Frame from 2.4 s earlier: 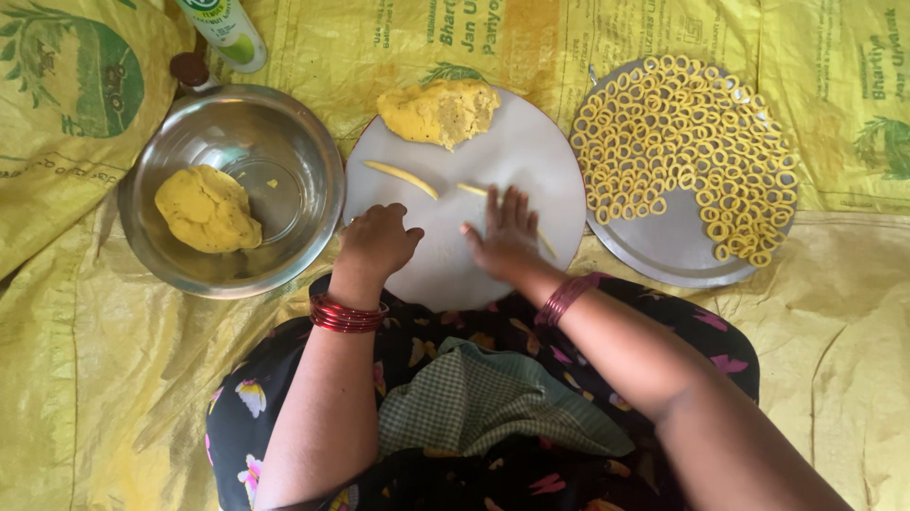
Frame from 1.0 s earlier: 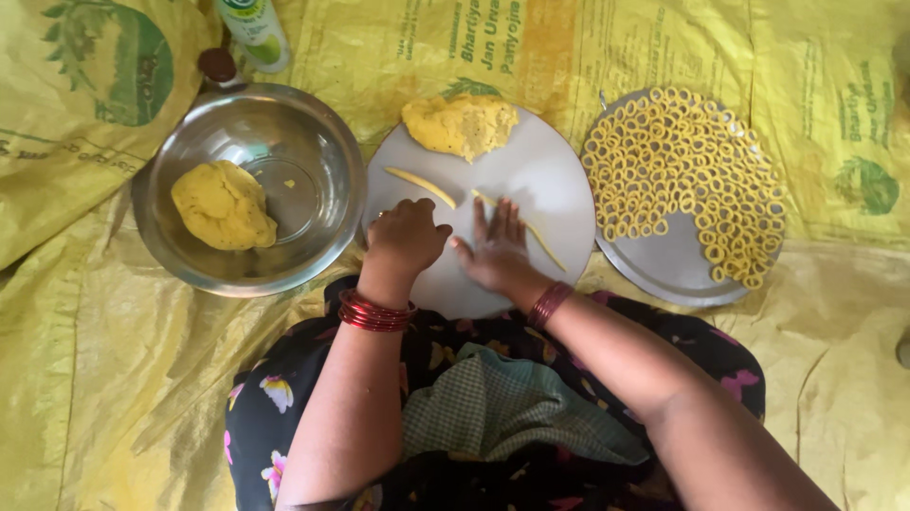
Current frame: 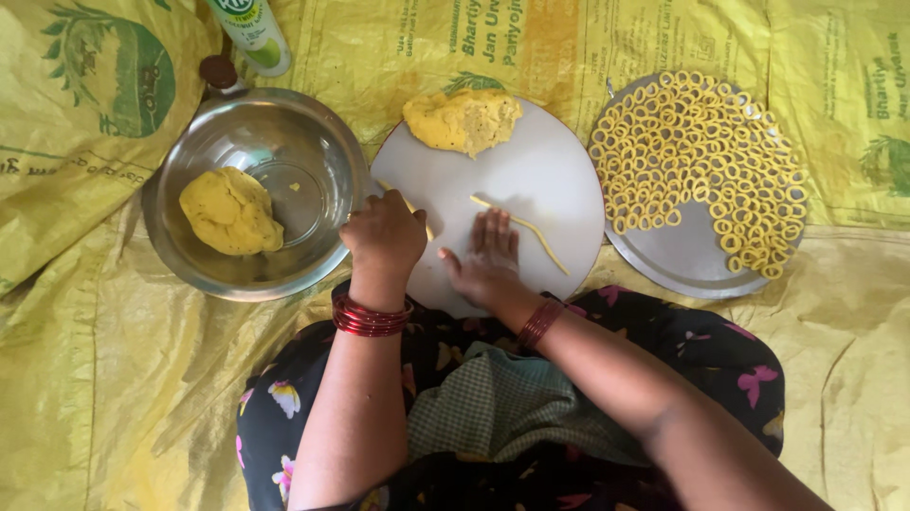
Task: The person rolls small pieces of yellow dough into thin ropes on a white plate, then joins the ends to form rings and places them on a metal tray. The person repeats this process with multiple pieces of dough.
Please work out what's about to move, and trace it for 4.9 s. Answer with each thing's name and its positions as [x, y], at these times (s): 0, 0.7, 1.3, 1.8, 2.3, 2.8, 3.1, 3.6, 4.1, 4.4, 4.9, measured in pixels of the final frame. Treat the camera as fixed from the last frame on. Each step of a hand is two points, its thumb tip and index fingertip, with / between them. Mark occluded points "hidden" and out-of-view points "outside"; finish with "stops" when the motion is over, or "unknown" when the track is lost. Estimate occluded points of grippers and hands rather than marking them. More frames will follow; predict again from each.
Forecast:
long thin yellow dough rope: [526, 224] [523, 223] [541, 210] [514, 230] [531, 217] [512, 227] [526, 215] [508, 228] [522, 209] [518, 223] [515, 220]
short thick yellow dough rope: [408, 206] [388, 190] stops
right hand: [442, 247]/[484, 210] [447, 245]/[485, 207] [465, 176]/[505, 148] [417, 271]/[454, 229] [455, 212]/[487, 174] [427, 263]/[453, 215] [443, 209]/[473, 168] [424, 258]/[452, 210] [468, 214]/[507, 177] [459, 254]/[486, 212] [478, 252]/[516, 219]

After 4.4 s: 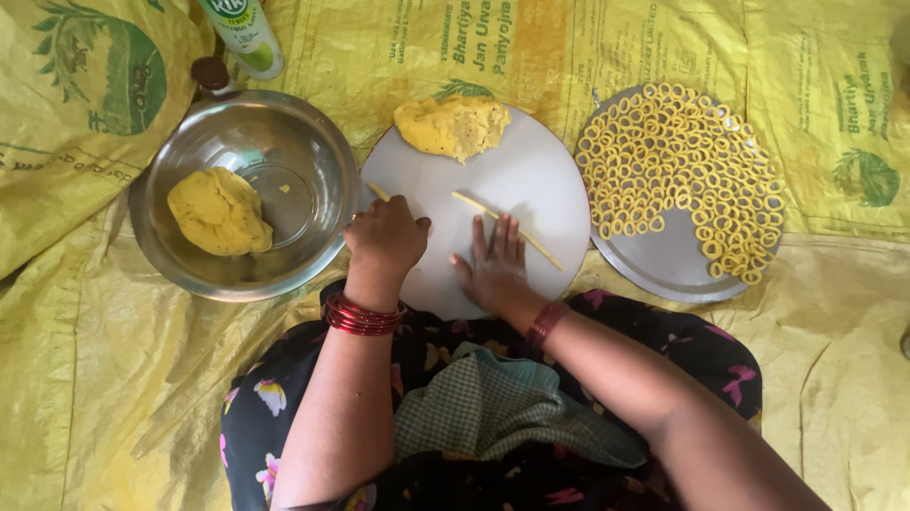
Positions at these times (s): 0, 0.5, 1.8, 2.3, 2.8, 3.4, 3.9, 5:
long thin yellow dough rope: [512, 226] [510, 223] [515, 218] [510, 221] [510, 222] [522, 207] [513, 223] [515, 228]
right hand: [453, 256]/[481, 215] [473, 254]/[510, 222] [486, 261]/[515, 227] [491, 262]/[525, 235] [489, 268]/[519, 239] [519, 231]/[557, 210] [489, 283]/[524, 246] [489, 267]/[522, 235]

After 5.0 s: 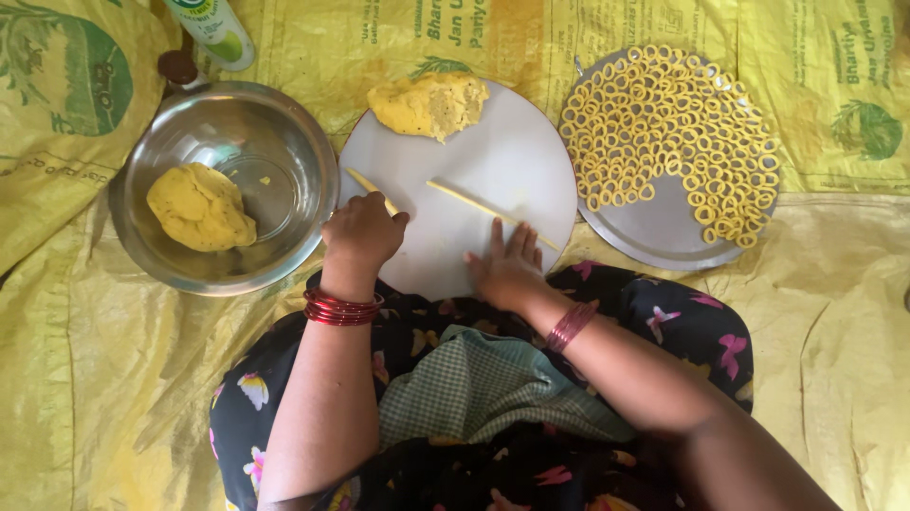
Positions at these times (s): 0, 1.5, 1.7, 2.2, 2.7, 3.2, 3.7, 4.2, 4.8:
long thin yellow dough rope: [493, 212] [490, 215] [499, 200] [485, 218] [490, 210] [485, 218] [483, 214] [492, 211] [479, 224]
right hand: [468, 253]/[503, 218] [441, 255]/[471, 212] [454, 216]/[487, 178] [423, 263]/[452, 217] [431, 235]/[458, 191] [412, 242]/[440, 196] [408, 240]/[434, 191] [412, 206]/[438, 162] [392, 252]/[409, 200]

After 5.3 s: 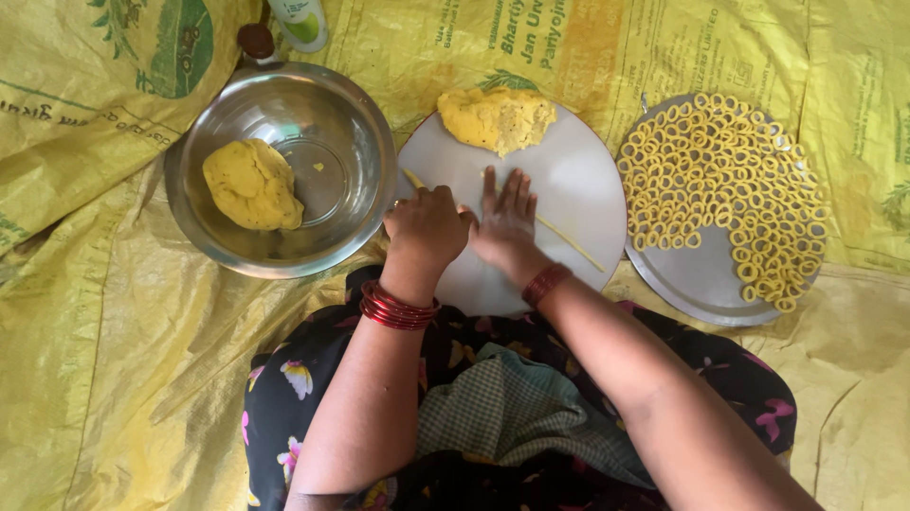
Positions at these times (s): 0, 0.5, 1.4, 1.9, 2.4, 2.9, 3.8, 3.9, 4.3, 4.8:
long thin yellow dough rope: [543, 223] [530, 238] [528, 240] [534, 232] [527, 232] [522, 243] [524, 238] [523, 248] [527, 247] [545, 241]
left hand: [470, 216]/[439, 203] [467, 213]/[437, 205] [449, 202]/[417, 195] [447, 201]/[417, 195] [447, 200]/[420, 198] [451, 202]/[420, 194] [450, 202]/[422, 194] [450, 206]/[421, 197] [450, 218]/[422, 206] [464, 240]/[435, 230]
right hand: [461, 208]/[494, 165] [441, 243]/[467, 196] [428, 244]/[457, 197] [438, 237]/[460, 184] [431, 208]/[456, 163] [410, 252]/[438, 204] [418, 246]/[436, 198] [431, 253]/[448, 204] [610, 204]/[615, 186] [518, 246]/[524, 233]

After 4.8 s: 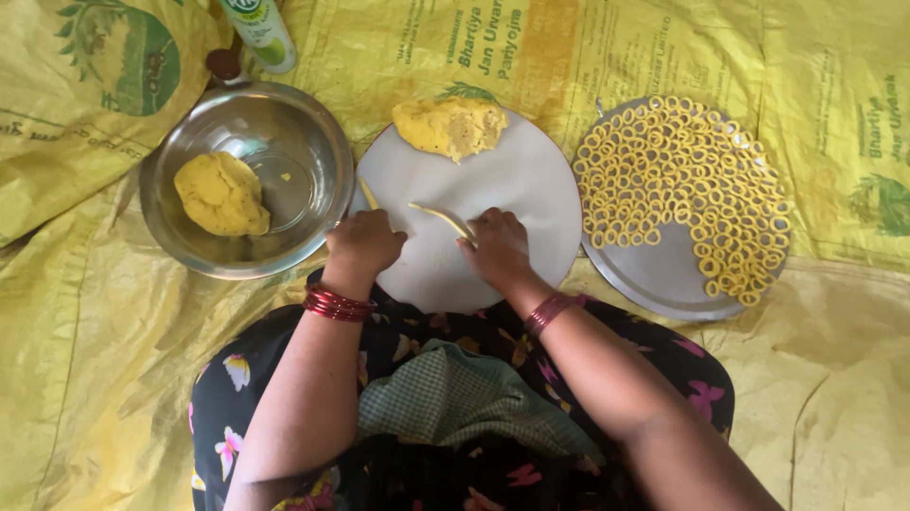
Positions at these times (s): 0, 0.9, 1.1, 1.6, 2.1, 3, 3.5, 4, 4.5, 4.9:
long thin yellow dough rope: [466, 231] [473, 246] [484, 255] [492, 252] [508, 231] stops
small yellow dough ring piece: hidden hidden hidden [448, 245] [450, 223] [460, 225] [452, 224] [461, 218] [465, 224] [460, 229]
left hand: [406, 238]/[382, 230] [449, 242]/[446, 240] [448, 234]/[449, 239] [447, 224]/[449, 230] [437, 202]/[446, 204] [449, 224]/[457, 229] [433, 191]/[449, 217] [461, 225]/[464, 223] [453, 203]/[468, 221] [462, 206]/[478, 223]
right hand: [463, 242]/[471, 231] [463, 217]/[458, 226] [461, 228]/[451, 222] [482, 215]/[472, 209] [473, 238]/[463, 231] [469, 230]/[454, 196] [494, 226]/[516, 179] [559, 238]/[555, 208] [538, 240]/[535, 218] [523, 245]/[518, 228]

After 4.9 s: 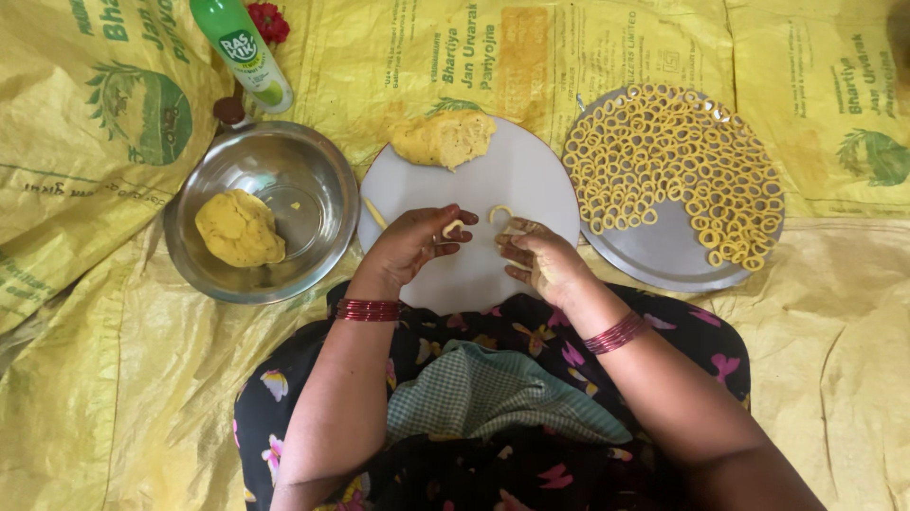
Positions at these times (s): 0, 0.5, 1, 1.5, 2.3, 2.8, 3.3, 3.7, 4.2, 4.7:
long thin yellow dough rope: [502, 217] [502, 217] [502, 217] [502, 217] [502, 217] [502, 217] [501, 237] [498, 233] [485, 237] [479, 243]
small yellow dough ring piece: [454, 229] [480, 245] [509, 264] [692, 191] hidden hidden hidden hidden hidden hidden
left hand: [452, 207]/[471, 221] [503, 259]/[494, 258] [507, 244]/[497, 240] [434, 192]/[421, 206] [418, 184]/[403, 198] [418, 190]/[411, 188] [408, 200]/[397, 204] [410, 204]/[401, 209] [459, 235]/[462, 206] [470, 243]/[470, 247]
right hand: [517, 237]/[511, 222] [533, 230]/[495, 240] [540, 226]/[498, 237] [720, 174]/[699, 173] [709, 168]/[678, 178] [606, 169]/[598, 178] [487, 219]/[523, 222] [499, 226]/[514, 225] [491, 218]/[483, 226] [488, 240]/[482, 239]

